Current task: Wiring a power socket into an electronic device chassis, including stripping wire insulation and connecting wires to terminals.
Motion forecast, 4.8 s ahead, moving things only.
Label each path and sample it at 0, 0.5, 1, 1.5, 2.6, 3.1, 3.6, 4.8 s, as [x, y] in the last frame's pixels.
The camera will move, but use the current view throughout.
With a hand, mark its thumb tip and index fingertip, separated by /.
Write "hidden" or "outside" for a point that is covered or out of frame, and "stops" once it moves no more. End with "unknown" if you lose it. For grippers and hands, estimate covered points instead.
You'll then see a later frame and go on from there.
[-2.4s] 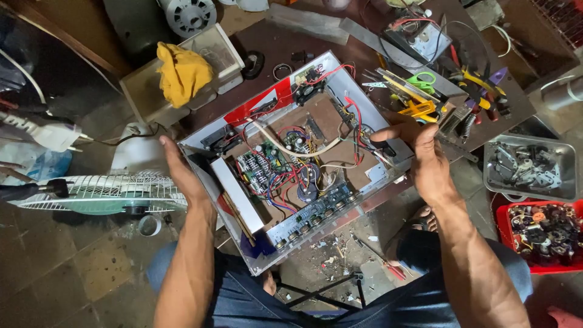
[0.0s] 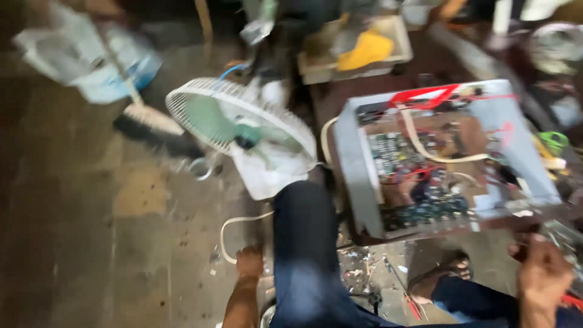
cream power plug with cord: [242, 261] [218, 208] [361, 175] [362, 147] [351, 125] [341, 125] [344, 126] [359, 134]
left hand: [255, 259]/[261, 251] [221, 213]/[211, 198] [353, 189]/[372, 164] [352, 128]/[377, 138] [354, 134]/[364, 122] [345, 135]/[354, 122] [353, 134]/[357, 124] [366, 142]/[372, 134]
right hand: [538, 236]/[524, 238] outside/[551, 250] [578, 251]/[545, 244] outside/[554, 247] outside outside [575, 129]/outside outside

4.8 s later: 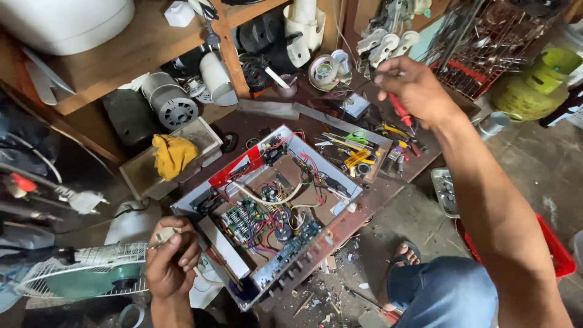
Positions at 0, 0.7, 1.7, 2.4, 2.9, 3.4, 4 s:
cream power plug with cord: [167, 236] [354, 254] [366, 273] [368, 276] [371, 276] [366, 277] [365, 286]
red multimeter probe: [400, 109] [381, 249] [369, 246] [370, 241] [373, 240] [370, 242] [370, 246]
black multimeter probe: [387, 75] [391, 257] [388, 265] [387, 254] [384, 252] [381, 248] hidden
left hand: [177, 238]/[181, 227] [338, 242]/[360, 242] [360, 262]/[377, 260] [363, 261]/[376, 259] [368, 263]/[378, 262] [363, 265]/[377, 265] [364, 272]/[377, 272]
right hand: [379, 82]/[377, 75] [389, 220]/[385, 211] [373, 218]/[370, 213] [394, 211]/[380, 209] [387, 210]/[376, 216] [378, 216]/[369, 219] [358, 213]/[348, 182]

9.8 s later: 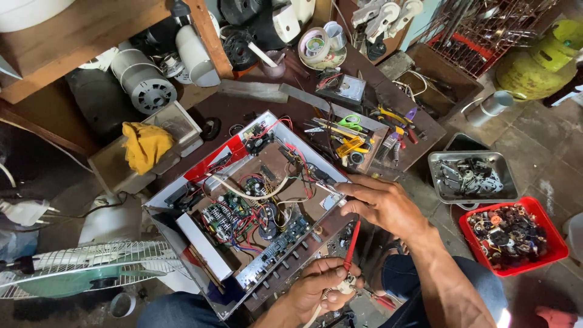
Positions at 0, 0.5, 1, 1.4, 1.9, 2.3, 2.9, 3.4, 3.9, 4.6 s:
cream power plug with cord: [346, 285] [347, 286] [345, 284] [343, 283] [342, 276] [339, 271] stops
red multimeter probe: [352, 245] [353, 247] [350, 245] [348, 243] [347, 238] [342, 233] stops
left hand: [344, 274]/[357, 274] [345, 274]/[357, 274] [338, 268]/[355, 268] [336, 270]/[353, 267] [339, 266]/[353, 265] [336, 261]/[349, 257] [335, 260]/[346, 256] stops
right hand: [343, 215]/[336, 190] [350, 216]/[340, 187] [359, 101]/[358, 89] [379, 113]/[367, 95] [359, 260]/[357, 252] [369, 255]/[360, 248] [362, 260]/[359, 254] stops

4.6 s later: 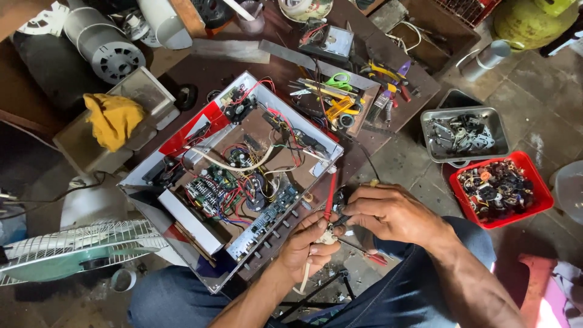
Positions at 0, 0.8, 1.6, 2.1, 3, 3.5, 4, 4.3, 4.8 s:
black multimeter probe: [342, 220] [342, 221] [358, 222] [354, 223] [353, 225] [357, 222] [353, 224] [358, 222] [355, 226]
right hand: [348, 223]/[344, 216] [349, 222]/[345, 217] [361, 223]/[357, 217] [361, 223]/[357, 220] [360, 224]/[357, 222] [364, 223]/[361, 217] [359, 224]/[356, 218] [362, 225]/[357, 218] [361, 225]/[358, 223]

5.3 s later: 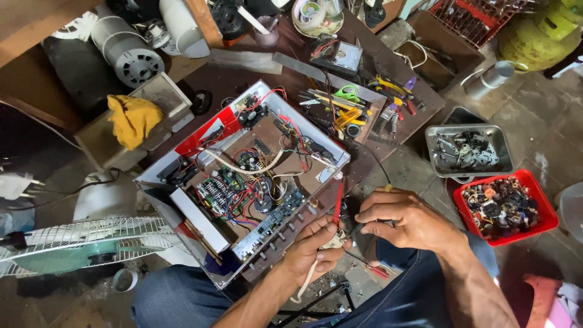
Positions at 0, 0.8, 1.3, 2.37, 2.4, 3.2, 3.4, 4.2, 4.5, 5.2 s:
cream power plug with cord: [335, 240] [335, 240] [336, 242] [336, 250] [336, 252] [337, 253] [338, 252] [340, 254] [342, 254] [345, 256]
red multimeter probe: [338, 202] [337, 202] [338, 202] [340, 207] [340, 208] [340, 209] [340, 208] [343, 211] stops
black multimeter probe: [361, 225] [356, 230] [358, 230] [357, 231] [357, 233] [360, 233] [360, 232] [362, 234] stops
left hand: [335, 229]/[341, 229] [333, 226]/[340, 226] [336, 232]/[339, 228] [336, 241]/[342, 236] [336, 241]/[342, 237] [336, 243]/[343, 239] [337, 243]/[344, 238] [339, 246]/[345, 240] stops
right hand: [361, 230]/[355, 223] [362, 231]/[356, 223] [359, 238]/[354, 223] [359, 123]/[357, 115] [359, 122]/[356, 115] [371, 126]/[367, 117] [374, 131]/[370, 125] [371, 134]/[369, 127] [373, 136]/[368, 128] [376, 142]/[392, 161]

